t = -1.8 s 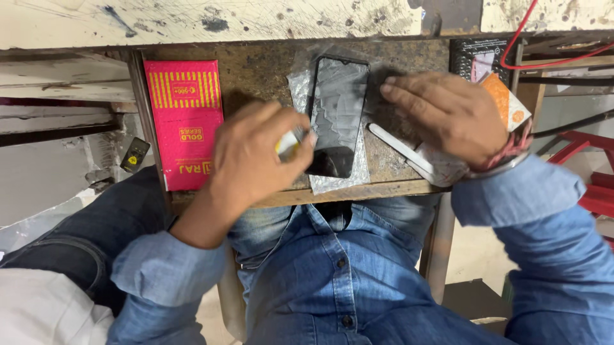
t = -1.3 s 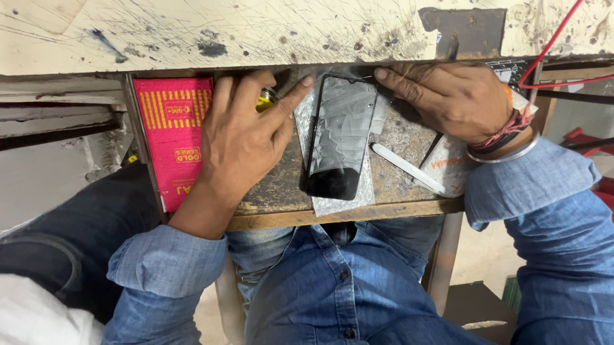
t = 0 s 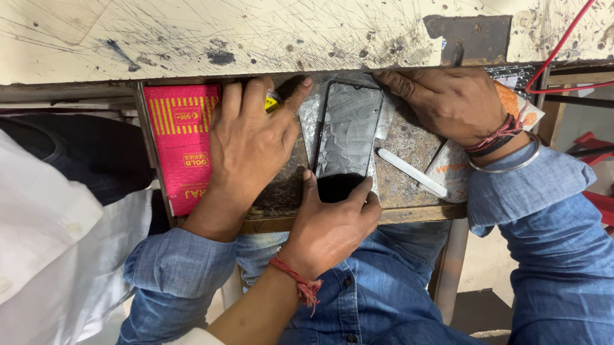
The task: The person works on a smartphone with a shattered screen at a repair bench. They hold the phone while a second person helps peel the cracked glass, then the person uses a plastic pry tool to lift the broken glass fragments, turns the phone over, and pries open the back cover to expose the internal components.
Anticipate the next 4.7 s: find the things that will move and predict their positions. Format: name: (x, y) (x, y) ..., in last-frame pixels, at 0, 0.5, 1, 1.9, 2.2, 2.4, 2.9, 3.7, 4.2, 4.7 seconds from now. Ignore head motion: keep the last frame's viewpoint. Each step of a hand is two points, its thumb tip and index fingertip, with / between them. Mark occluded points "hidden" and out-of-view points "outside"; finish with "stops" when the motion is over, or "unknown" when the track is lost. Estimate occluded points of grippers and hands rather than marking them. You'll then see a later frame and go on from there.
small wire spool with yellow label: (272, 102) (273, 103) (273, 116) (269, 174) (263, 190) (262, 204) (250, 279) outside hidden hidden
left hand: (300, 103)/(324, 62) (300, 100)/(331, 59) (303, 116)/(328, 75) (294, 184)/(311, 154) (285, 201)/(301, 173) (285, 217)/(298, 189) (277, 296)/(290, 264) outside outside outside
right hand: (377, 90)/(347, 53) (374, 88)/(339, 50) (373, 96)/(343, 60) (410, 162)/(377, 122) (416, 191)/(387, 154) (425, 208)/(396, 173) (433, 311)/(410, 275) outside outside outside

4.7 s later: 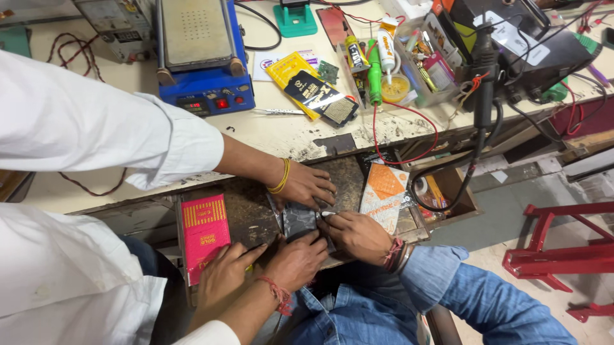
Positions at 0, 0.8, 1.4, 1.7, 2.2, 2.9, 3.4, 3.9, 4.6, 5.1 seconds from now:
small wire spool with yellow label: hidden (261, 261) (260, 256) (260, 254) (259, 250) (262, 249) (239, 280) (239, 311) outside outside
left hand: (276, 222)/(331, 223) (300, 275)/(313, 261) (303, 272)/(311, 253) (306, 269)/(310, 252) (305, 271)/(310, 254) (305, 272)/(314, 254) (294, 277)/(309, 269) (295, 275)/(311, 262) stops
right hand: (336, 247)/(320, 221) (343, 248)/(326, 229) (352, 263)/(340, 249) (358, 272)/(347, 258) (374, 296)/(361, 281) (389, 289)/(378, 277) (376, 268)/(367, 257) (356, 255)/(345, 244) (327, 242)/(314, 231) (326, 247)/(314, 232)

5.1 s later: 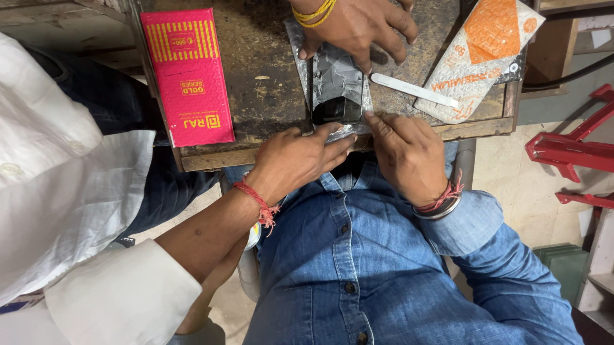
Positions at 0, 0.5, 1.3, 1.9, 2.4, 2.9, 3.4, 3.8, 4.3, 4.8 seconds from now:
small wire spool with yellow label: (253, 235) hidden hidden hidden hidden (278, 208) (265, 240) (258, 258) (254, 236) (269, 216)
left hand: (325, 157)/(349, 142) (330, 155)/(353, 142) (328, 156)/(353, 143) (324, 154)/(344, 138) (336, 150)/(346, 129) (330, 154)/(343, 130) (332, 154)/(344, 130) (322, 153)/(341, 139) (325, 150)/(342, 132) (326, 150)/(344, 129)
right hand: (377, 135)/(367, 112) (390, 154)/(382, 136) (415, 199)/(409, 184) (426, 208)/(419, 194) (426, 192)/(421, 177) (410, 173)/(405, 156) (378, 132)/(370, 113) (369, 124)/(358, 97) (370, 137)/(359, 109) (381, 163)/(370, 144)

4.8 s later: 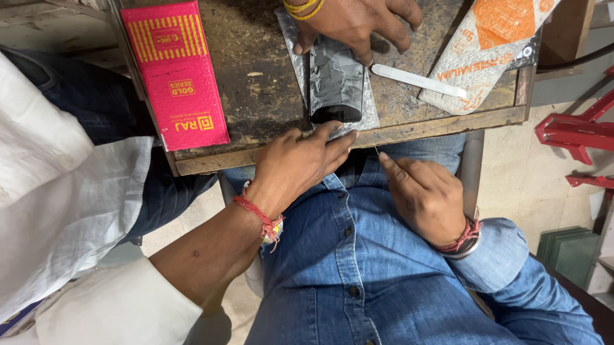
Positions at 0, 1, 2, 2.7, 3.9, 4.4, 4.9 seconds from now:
small wire spool with yellow label: (275, 230) (299, 198) (277, 244) (258, 283) (276, 225) (293, 204) (312, 202)
left hand: (334, 158)/(352, 134) (326, 159)/(347, 144) (329, 161)/(350, 142) (332, 159)/(352, 135) (279, 212)/(289, 193) (292, 196)/(294, 189) (308, 192)/(314, 182)
right hand: (393, 173)/(382, 155) (430, 225)/(423, 208) (406, 176)/(401, 162) (369, 147)/(364, 127) (401, 206)/(394, 188) (430, 230)/(419, 213) (447, 236)/(436, 222)

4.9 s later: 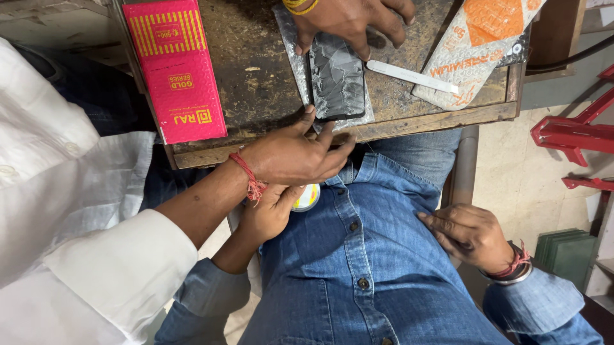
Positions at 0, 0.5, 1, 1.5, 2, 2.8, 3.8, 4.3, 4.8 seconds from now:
small wire spool with yellow label: (305, 196) (279, 229) (260, 242) (251, 224) (267, 209) (233, 164) outside stops
left hand: (301, 186)/(307, 176) (282, 221)/(291, 202) (264, 233)/(274, 216) (250, 238)/(248, 219) (260, 238)/(272, 231) (211, 163)/(205, 154) unknown
right hand: (433, 229)/(423, 215) (418, 204)/(415, 192) (417, 212)/(413, 204) (488, 161)/(491, 151) (427, 165)/(422, 151) outside/(608, 59) (540, 68)/(545, 57) (474, 56)/(477, 68) (472, 34)/(476, 46)

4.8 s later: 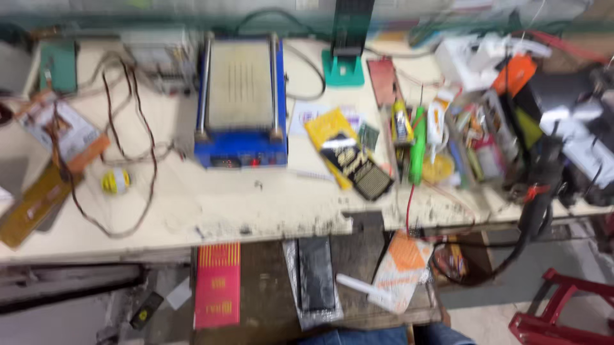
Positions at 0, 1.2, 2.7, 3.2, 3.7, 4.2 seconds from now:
black smartphone: (316, 273) (327, 267) (328, 281) (293, 281) (300, 282) (321, 284)
cracked screen glass sheet: (316, 273) (329, 267) (328, 281) (293, 281) (299, 282) (317, 276)
left hand: (198, 313)/(193, 320) (336, 321)/(310, 266) (331, 311)/(317, 262) (309, 300)/(299, 263) (314, 304)/(306, 273) (319, 303)/(314, 298)
right hand: (415, 281)/(422, 287) (353, 286)/(351, 262) (348, 300)/(349, 271) (332, 300)/(334, 271) (334, 297)/(339, 268) (342, 303)/(349, 267)

